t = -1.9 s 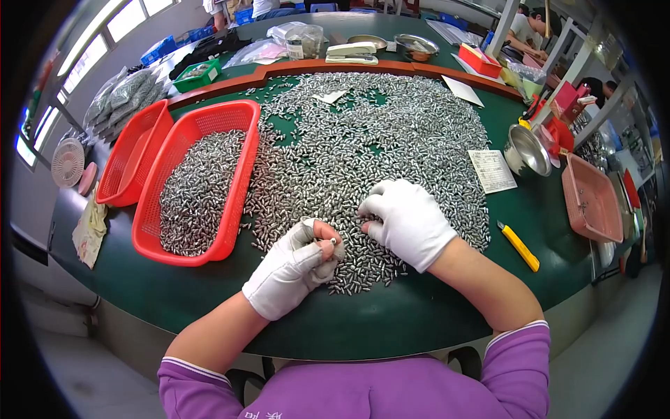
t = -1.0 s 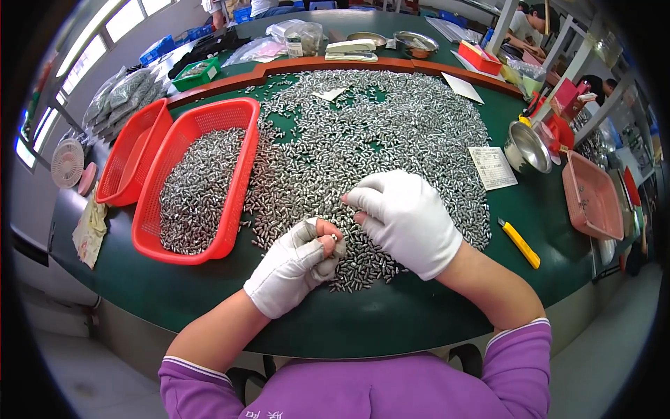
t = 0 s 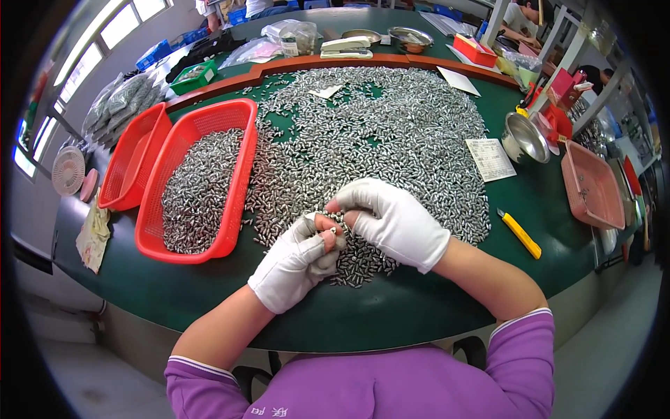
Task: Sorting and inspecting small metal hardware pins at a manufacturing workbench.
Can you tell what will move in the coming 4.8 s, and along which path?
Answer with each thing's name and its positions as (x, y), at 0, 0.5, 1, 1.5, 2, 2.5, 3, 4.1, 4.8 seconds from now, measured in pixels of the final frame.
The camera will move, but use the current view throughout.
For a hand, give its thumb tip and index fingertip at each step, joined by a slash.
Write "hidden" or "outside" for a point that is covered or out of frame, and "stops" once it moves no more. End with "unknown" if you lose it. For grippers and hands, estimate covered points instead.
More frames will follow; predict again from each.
left hand: (331, 236)/(335, 229) (324, 227)/(336, 228) (311, 216)/(329, 219) (336, 237)/(340, 226) (331, 234)/(333, 228) (329, 232)/(337, 227) (334, 233)/(340, 231) (333, 234)/(338, 229) (314, 219)/(328, 222)
right hand: (344, 222)/(334, 209) (363, 211)/(366, 206) (372, 218)/(374, 214) (338, 231)/(330, 225) (363, 219)/(366, 213) (343, 229)/(341, 218) (360, 224)/(359, 213) (362, 218)/(361, 209) (368, 216)/(371, 212)

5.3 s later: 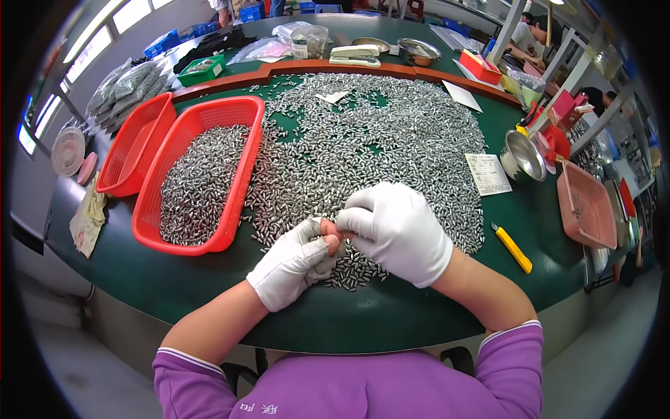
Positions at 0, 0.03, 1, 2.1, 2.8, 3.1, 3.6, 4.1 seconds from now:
yellow utility knife: (512, 248) (512, 248) (512, 248) (512, 248) (512, 248) (512, 248) (512, 248) (518, 236)
small silver metal pin: hidden hidden hidden hidden (319, 207) (326, 219) (320, 226) hidden
left hand: (334, 238)/(334, 235) (335, 239)/(335, 235) (329, 234)/(334, 234) (216, 153)/(220, 152) (319, 207)/(323, 210) (321, 221)/(326, 220) (316, 230)/(322, 226) (302, 283)/(292, 295)
right hand: (352, 232)/(347, 224) (351, 233)/(347, 225) (347, 231)/(345, 221) (386, 175)/(384, 165) (346, 170)/(339, 171) (363, 219)/(368, 215) (436, 207)/(436, 175) (518, 248)/(523, 236)

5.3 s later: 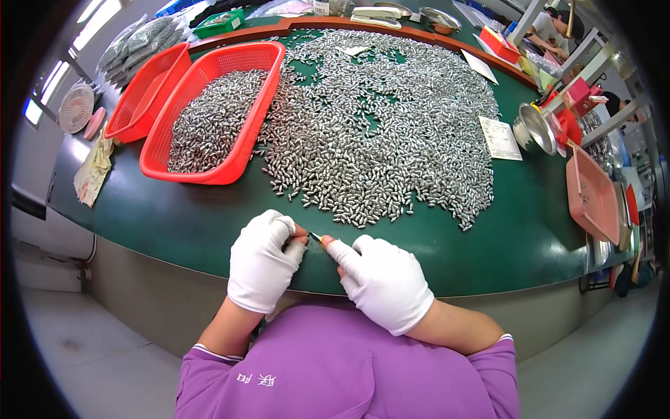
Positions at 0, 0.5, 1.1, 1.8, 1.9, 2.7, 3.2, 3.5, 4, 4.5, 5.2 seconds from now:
yellow utility knife: (320, 241) (319, 240) (316, 237) (506, 183) (531, 189) (521, 197) stops
left hand: (299, 240)/(294, 237) (296, 240)/(293, 237) (296, 240)/(291, 238) (284, 226)/(279, 221) (290, 201)/(290, 193) (312, 133)/(324, 126) (332, 168)/(339, 159) (348, 180)/(357, 172) (350, 177)/(349, 175) (345, 169)/(347, 171) (339, 167)/(337, 171)
right hand: (344, 266)/(328, 241) (345, 269)/(328, 240) (347, 267)/(328, 240) (501, 200)/(510, 164) (527, 202)/(534, 179) (420, 187)/(419, 174) (381, 164)/(382, 157) (364, 178)/(361, 168) (369, 178)/(368, 162) (382, 168)/(377, 159) (491, 160)/(501, 147)

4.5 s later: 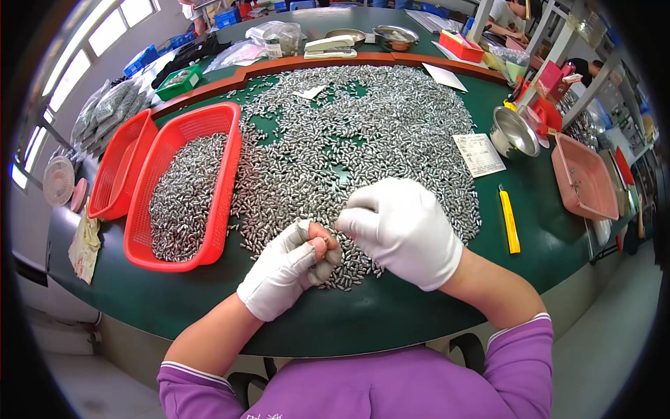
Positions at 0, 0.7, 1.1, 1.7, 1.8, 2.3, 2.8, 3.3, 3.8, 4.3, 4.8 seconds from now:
yellow utility knife: (509, 220) (508, 213) (507, 210) (340, 311) (332, 308) (328, 317) stops
small silver metal pin: (327, 240) (315, 235) (309, 268) (303, 307) stops
left hand: (318, 239)/(322, 237) (312, 238)/(312, 239) (307, 295)/(303, 294) (301, 313)/(297, 309) stops
right hand: (357, 228)/(350, 221) (472, 185)/(481, 167) (503, 223)/(513, 208) (376, 331)/(354, 306) (370, 333)/(345, 308) (359, 339)/(338, 317) (366, 336)/(339, 316) (361, 338)/(339, 318) stops

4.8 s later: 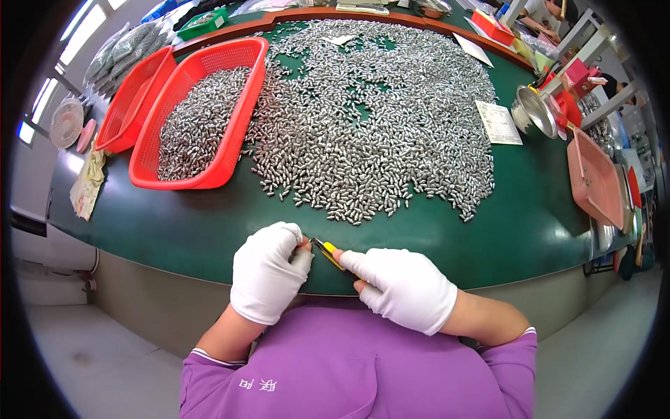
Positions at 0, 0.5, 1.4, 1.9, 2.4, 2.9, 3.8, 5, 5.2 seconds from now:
yellow utility knife: (331, 251) (330, 248) (512, 178) stops
left hand: (301, 246)/(297, 246) (301, 245)/(298, 243) (316, 150)/(320, 143) (328, 165)/(340, 161) (342, 167)/(345, 172) (339, 159)/(342, 168) (343, 172)/(346, 173) stops
right hand: (360, 284)/(342, 257) (363, 282)/(340, 256) (376, 159)/(379, 152) (363, 158)/(368, 147) (366, 167)/(361, 144) (380, 155)/(385, 151) (373, 161)/(368, 142) (364, 169)/(366, 159) (360, 174)/(357, 161)

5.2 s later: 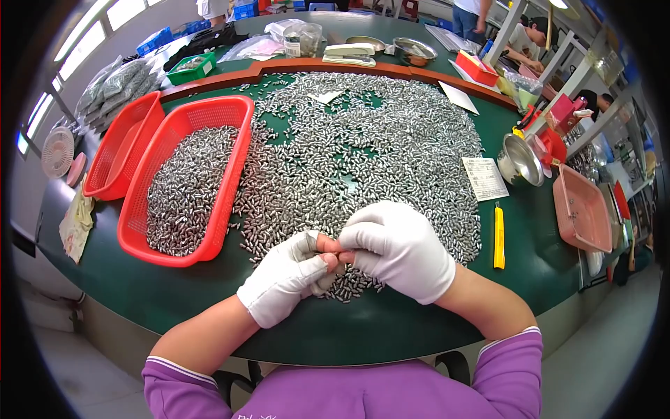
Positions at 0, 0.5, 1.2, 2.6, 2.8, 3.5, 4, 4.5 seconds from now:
left hand: (332, 254)/(333, 249) (305, 230)/(313, 243) (313, 240)/(322, 233) (324, 249)/(332, 243) (326, 248)/(331, 242) (321, 245)/(332, 238) (320, 237)/(328, 243) (316, 243)/(330, 236)
right hand: (348, 253)/(346, 242) (350, 246)/(350, 231) (366, 222)/(370, 217) (347, 238)/(348, 226) (335, 253)/(329, 237) (350, 233)/(356, 222) (363, 222)/(360, 203) (350, 225)/(348, 217)

